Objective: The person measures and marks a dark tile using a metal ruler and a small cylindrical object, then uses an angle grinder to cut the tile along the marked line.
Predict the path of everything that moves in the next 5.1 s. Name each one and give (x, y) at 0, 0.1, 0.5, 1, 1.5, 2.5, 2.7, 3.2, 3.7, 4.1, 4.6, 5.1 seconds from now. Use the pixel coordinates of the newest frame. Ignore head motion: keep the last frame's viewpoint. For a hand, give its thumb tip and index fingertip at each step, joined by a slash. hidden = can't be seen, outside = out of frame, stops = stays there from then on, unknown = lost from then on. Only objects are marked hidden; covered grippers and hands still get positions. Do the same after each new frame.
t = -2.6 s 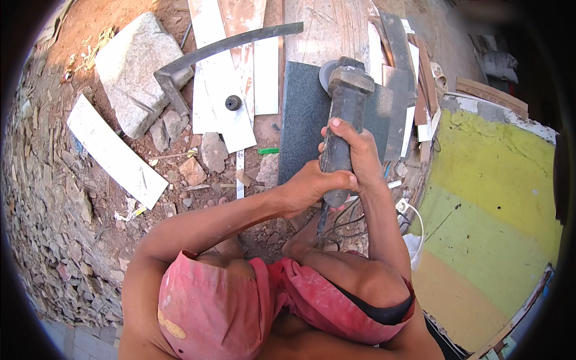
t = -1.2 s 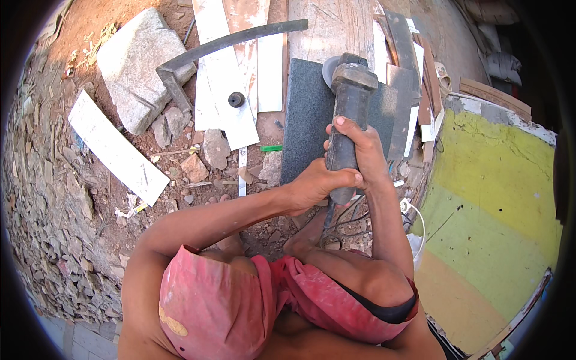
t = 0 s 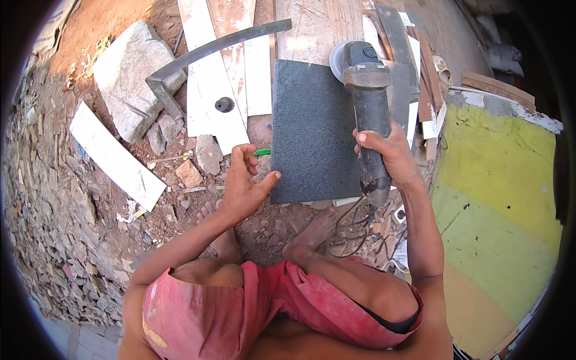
angle grinder: (370, 115) (375, 116) (365, 112) (361, 111) (359, 112) (358, 116) (360, 113) (379, 112) (367, 109) (367, 109) (366, 109) (384, 107)
dark grey square tile: (326, 131) (326, 131) (323, 129) (323, 129) (322, 128) (321, 132) (322, 129) (317, 124) (316, 124) (315, 125) (316, 124) (306, 119)
left hand: (278, 173)/(252, 145) (279, 191)/(260, 159) (274, 184)/(260, 149) (272, 184)/(261, 149) (275, 186)/(262, 151) (275, 188)/(264, 152) (274, 187)/(265, 152) (245, 154)/(233, 136) (252, 158)/(245, 150) (254, 159)/(246, 150) (255, 159)/(247, 150) (239, 137)/(231, 129)
right hand: (359, 134)/(364, 118) (366, 136)/(367, 119) (362, 133)/(362, 118) (355, 130)/(357, 115) (354, 131)/(355, 117) (355, 136)/(353, 120) (355, 132)/(357, 117) (372, 126)/(371, 117) (361, 123)/(357, 109) (358, 121)/(357, 116) (358, 121)/(357, 116) (379, 118)/(374, 111)

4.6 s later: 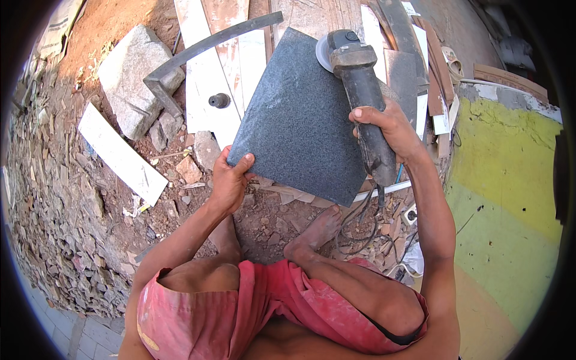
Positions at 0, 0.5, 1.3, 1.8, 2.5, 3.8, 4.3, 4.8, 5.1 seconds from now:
angle grinder: (364, 98) (384, 95) (424, 129) (421, 157) (399, 186) (382, 181) stops
dark grey square tile: (311, 117) (300, 112) (282, 108) (292, 66) (310, 89) (317, 89) stops
left hand: (252, 154)/(245, 146) (236, 132)/(229, 125) (218, 93)/(215, 81) outside (354, 23)/(342, 13) (363, 28)/(350, 13) stops
right hand: (354, 111)/(356, 107) (377, 107)/(375, 101) (416, 147)/(412, 130) (409, 190)/(412, 162) (395, 225)/(401, 190) (384, 218)/(387, 182) stops

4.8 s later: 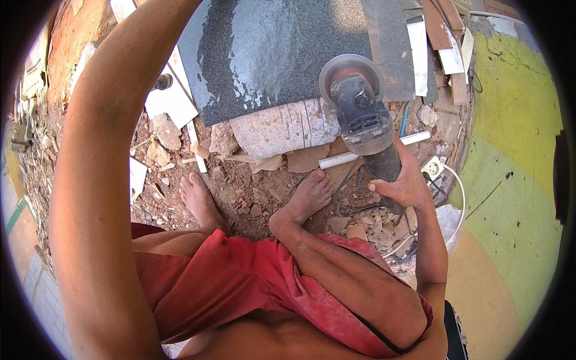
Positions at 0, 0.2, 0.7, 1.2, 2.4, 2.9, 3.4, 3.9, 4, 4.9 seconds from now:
angle grinder: (369, 135) (369, 136) (366, 136) (364, 137) (362, 136) (359, 136) (359, 136) (355, 135) (359, 135) (351, 131)
dark grey square tile: (269, 38) (269, 37) (270, 37) hidden (251, 55) (252, 57) (252, 57) (252, 56) (252, 55) (235, 88)
right hand: (370, 186)/(379, 140) (369, 186)/(378, 138) (363, 188)/(373, 145) (357, 187)/(369, 145) (346, 186)/(362, 148) (344, 185)/(359, 147) (341, 184)/(358, 147) (335, 182)/(351, 147) (336, 182)/(353, 149) (327, 180)/(348, 140)

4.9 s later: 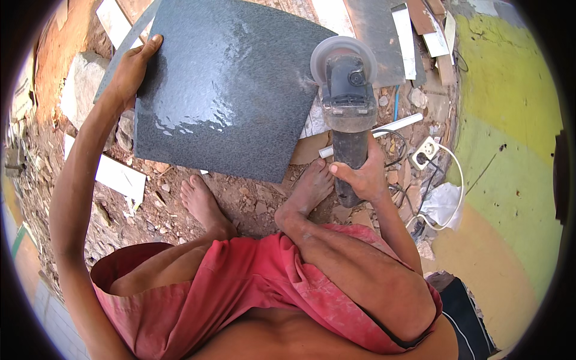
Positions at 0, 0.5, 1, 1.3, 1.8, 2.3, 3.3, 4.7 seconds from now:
angle grinder: (348, 117) (346, 116) (347, 114) (348, 114) (347, 114) (344, 113) (360, 121) (367, 137)
dark grey square tile: (229, 86) (229, 87) (228, 88) (228, 88) (227, 88) (230, 92) (236, 108) (235, 104)
left hand: (160, 35)/(162, 53) (161, 35)/(161, 53) (162, 37)/(161, 51) (163, 38)/(161, 52) (164, 38)/(161, 51) (160, 47)/(163, 63) (147, 107)/(167, 103) (144, 101)/(163, 97)
right hand: (331, 166)/(346, 127) (330, 165)/(343, 128) (332, 162)/(343, 127) (333, 161)/(344, 126) (332, 161)/(344, 126) (329, 158)/(341, 124) (341, 175)/(349, 143) (363, 191)/(360, 158)

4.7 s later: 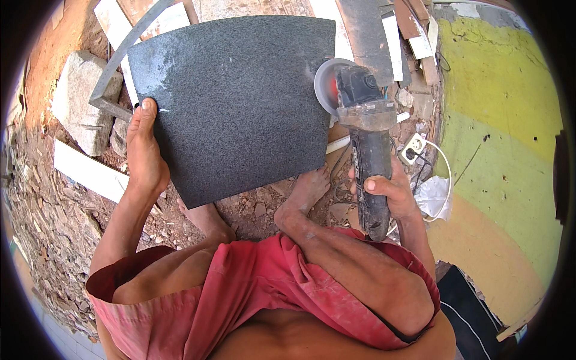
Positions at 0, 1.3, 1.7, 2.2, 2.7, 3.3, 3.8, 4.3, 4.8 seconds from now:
angle grinder: (366, 132) (367, 132) (366, 132) (373, 130) (369, 126) (369, 129) (374, 107) (368, 105) (369, 106)
dark grey square tile: (240, 103) (242, 101) (242, 101) (242, 99) (242, 98) (244, 98) stops
left hand: (148, 98)/(167, 96) (147, 96)/(167, 94) (147, 96)/(168, 95) (148, 90)/(167, 89) (149, 87)/(165, 87) (150, 84)/(167, 86) (160, 69)/(177, 72) stops
right hand: (367, 181)/(360, 153) (367, 183)/(358, 154) (366, 183)/(360, 149) (366, 180)/(365, 149) (360, 175)/(365, 139) (363, 179)/(366, 143) (370, 154)/(375, 116) (364, 152)/(368, 113) (366, 152)/(369, 113)

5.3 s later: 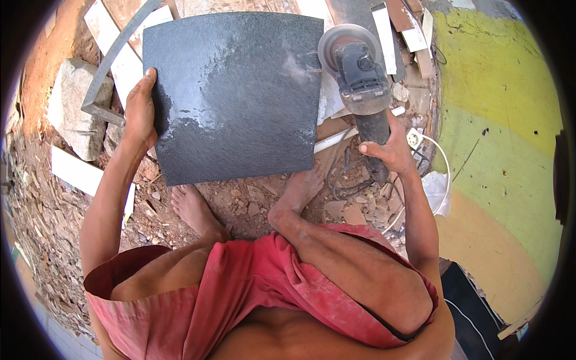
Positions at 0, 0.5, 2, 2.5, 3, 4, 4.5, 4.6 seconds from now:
angle grinder: (364, 102) (365, 114) (366, 130) (366, 129) (372, 129) stops
dark grey square tile: (236, 95) (230, 82) (254, 61) (251, 61) (252, 57) (269, 61) stops
left hand: (152, 67)/(167, 73) (169, 20)/(160, 28) outside outside outside outside stops
right hand: (361, 147)/(366, 108) (369, 157)/(372, 113) (376, 170)/(376, 127) (375, 166)/(377, 127) (378, 171)/(378, 129) (383, 172)/(383, 133) stops

